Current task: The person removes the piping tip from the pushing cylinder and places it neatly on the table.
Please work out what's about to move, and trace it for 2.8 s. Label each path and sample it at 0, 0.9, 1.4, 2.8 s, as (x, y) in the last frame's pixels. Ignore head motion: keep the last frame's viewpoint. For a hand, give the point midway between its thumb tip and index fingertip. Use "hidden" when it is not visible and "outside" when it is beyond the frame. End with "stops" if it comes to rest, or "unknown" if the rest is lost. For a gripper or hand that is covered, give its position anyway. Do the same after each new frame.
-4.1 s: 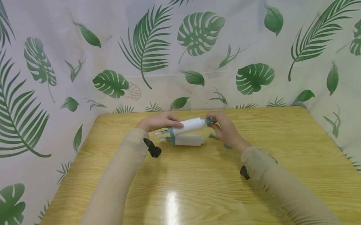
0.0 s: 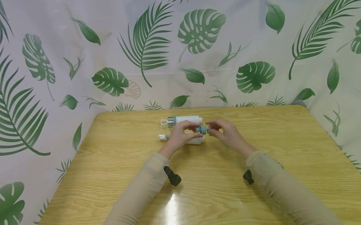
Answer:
long teal piping tip: (207, 129) (202, 129) (207, 126) (214, 126)
teal screw collar ring: (203, 130) (207, 129) (216, 123) (227, 126)
left hand: (206, 129) (205, 129) (206, 126) (214, 126)
right hand: (210, 127) (211, 128) (219, 124) (227, 124)

